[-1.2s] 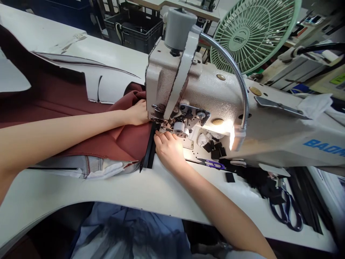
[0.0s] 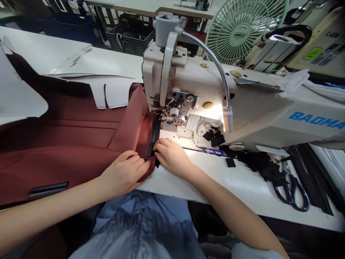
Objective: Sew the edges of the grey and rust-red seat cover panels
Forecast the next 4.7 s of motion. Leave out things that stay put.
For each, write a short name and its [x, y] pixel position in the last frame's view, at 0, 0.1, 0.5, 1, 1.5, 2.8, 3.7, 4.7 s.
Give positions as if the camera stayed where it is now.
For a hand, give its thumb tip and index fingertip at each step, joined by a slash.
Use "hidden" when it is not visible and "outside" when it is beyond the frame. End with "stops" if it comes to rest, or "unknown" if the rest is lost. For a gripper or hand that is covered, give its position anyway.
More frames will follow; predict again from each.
rust-red and grey seat cover: [73, 133] [74, 133] [77, 130] [79, 130] [80, 126] [91, 110] [93, 97] [61, 130]
left hand: [147, 172]/[150, 166] [148, 173]/[148, 168] [144, 168]/[144, 166] [143, 171]/[146, 168] [141, 174]/[141, 168] [155, 133]/[156, 131] [156, 120]/[152, 124] [127, 165]/[119, 174]
right hand: [157, 152]/[154, 153] [156, 154]/[154, 154] [155, 161]/[151, 161] [158, 161]/[153, 162] [150, 168]/[148, 167] [161, 143]/[158, 141] [164, 135]/[159, 127] [148, 124]/[148, 125]

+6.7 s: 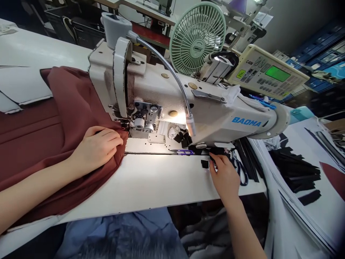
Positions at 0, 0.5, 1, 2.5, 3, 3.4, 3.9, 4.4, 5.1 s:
rust-red and grey seat cover: [46, 137] [44, 137] [52, 136] [11, 143] [15, 144] [15, 141] [17, 124] [34, 115] [11, 122]
small black fabric tab: hidden [209, 152] [206, 161] [126, 131] [125, 131] [127, 130] [127, 127] hidden hidden
left hand: [115, 143]/[121, 146] [116, 143]/[122, 146] [116, 144]/[121, 145] [118, 139]/[127, 137] [121, 136]/[127, 136] [120, 133]/[125, 135] [121, 130]/[122, 133] [116, 137]/[123, 141] [116, 137]/[120, 141]
right hand: [211, 161]/[210, 154] [207, 151]/[212, 150] [210, 158]/[212, 163] [123, 163]/[119, 161] [127, 164]/[126, 167] [130, 159]/[129, 163] [128, 147]/[125, 146] [177, 143]/[174, 141] [180, 143]/[177, 142]

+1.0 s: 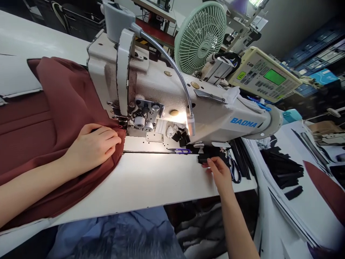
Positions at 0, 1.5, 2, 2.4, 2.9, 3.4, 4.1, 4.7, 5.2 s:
rust-red and grey seat cover: [43, 133] outside outside [0, 139] [2, 119] [22, 110] outside outside outside
small black fabric tab: [204, 159] [124, 129] [123, 129] [124, 128] [125, 125] hidden hidden hidden hidden
small black fabric tab: hidden hidden hidden hidden hidden hidden [177, 137] [124, 129] [121, 130]
left hand: [114, 142]/[118, 144] [115, 137]/[125, 135] [118, 134]/[125, 134] [117, 130]/[123, 132] [119, 128]/[120, 131] [113, 135]/[121, 139] [113, 135]/[117, 139] [115, 136]/[122, 135] [115, 135]/[119, 136]
right hand: [208, 157]/[209, 161] [120, 162]/[116, 160] [124, 162]/[124, 166] [128, 157]/[127, 161] [125, 145]/[123, 144] [175, 142]/[173, 140] [179, 142]/[176, 141] [128, 134]/[126, 131] [123, 133]/[124, 134]

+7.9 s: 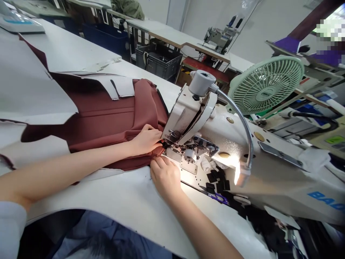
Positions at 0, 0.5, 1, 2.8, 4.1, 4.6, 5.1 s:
rust-red and grey seat cover: [97, 115] [59, 141] outside outside [37, 148] outside outside
purple thread snips: [218, 197] [207, 195] [211, 195] [179, 248] hidden hidden hidden
right hand: [153, 164]/[152, 166] [202, 197]/[202, 192] [214, 200]/[216, 190] [85, 240]/[92, 230] [85, 189]/[93, 165] unknown

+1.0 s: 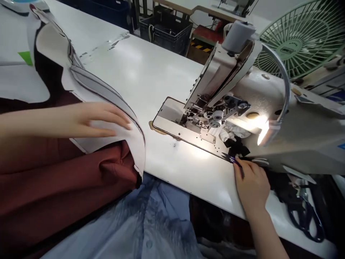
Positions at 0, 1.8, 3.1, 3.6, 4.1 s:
rust-red and grey seat cover: [65, 147] [38, 147] [87, 118] [59, 110] [28, 102]
purple thread snips: [233, 160] [215, 186] hidden hidden hidden
left hand: [122, 138]/[133, 135] outside unknown
right hand: [235, 164]/[236, 157] [135, 184]/[135, 182] [139, 142]/[135, 129] unknown

